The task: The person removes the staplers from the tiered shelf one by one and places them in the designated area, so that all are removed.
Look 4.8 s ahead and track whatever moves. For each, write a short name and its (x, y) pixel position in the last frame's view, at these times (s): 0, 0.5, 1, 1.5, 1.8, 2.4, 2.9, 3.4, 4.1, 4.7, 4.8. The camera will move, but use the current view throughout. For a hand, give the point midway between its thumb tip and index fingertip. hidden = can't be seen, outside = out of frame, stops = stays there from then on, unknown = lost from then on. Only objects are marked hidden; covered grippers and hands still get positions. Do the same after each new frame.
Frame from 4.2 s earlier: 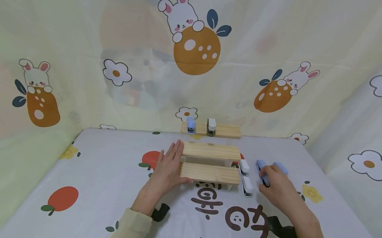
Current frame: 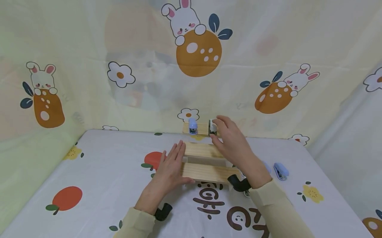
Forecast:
white and olive-gray mini stapler: (213, 128) (211, 129) (211, 129) (210, 129) (212, 129) (224, 134) (239, 145) (252, 154) (267, 160) (282, 164) (285, 165)
right hand: (218, 129) (213, 128) (214, 129) (215, 128) (218, 128) (227, 133) (242, 142) (253, 151) (267, 157) (280, 160) (283, 161)

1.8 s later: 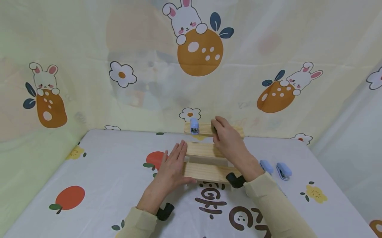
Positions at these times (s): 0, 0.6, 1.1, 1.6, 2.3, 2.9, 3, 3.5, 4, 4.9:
white and olive-gray mini stapler: (214, 128) (226, 134) (241, 144) (254, 153) (269, 160) (285, 163) (288, 164) (294, 172) (292, 180) (292, 186)
right hand: (219, 127) (229, 133) (244, 141) (255, 151) (269, 157) (283, 160) (285, 161) (291, 170) (290, 179) (290, 185)

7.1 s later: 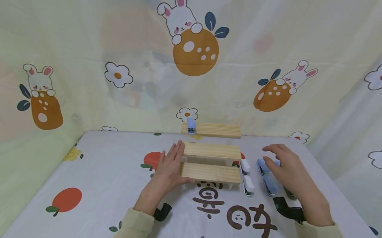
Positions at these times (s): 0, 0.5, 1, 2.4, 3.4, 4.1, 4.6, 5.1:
light blue mini stapler: (191, 126) (191, 126) (191, 126) (191, 124) (190, 127) (199, 132) (208, 139) (220, 150)
right hand: (267, 154) (248, 144) (229, 137) (191, 128) (193, 125) (200, 127) (208, 136) (220, 145)

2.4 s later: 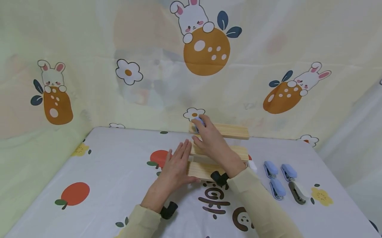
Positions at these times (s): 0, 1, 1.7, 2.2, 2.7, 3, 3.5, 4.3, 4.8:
light blue mini stapler: (199, 124) (197, 127) (206, 133) (215, 140) (228, 151) (239, 159) (253, 173) (263, 195) (260, 206)
right hand: (199, 128) (201, 125) (208, 128) (216, 137) (228, 146) (238, 153) (251, 168) (259, 190) (256, 205)

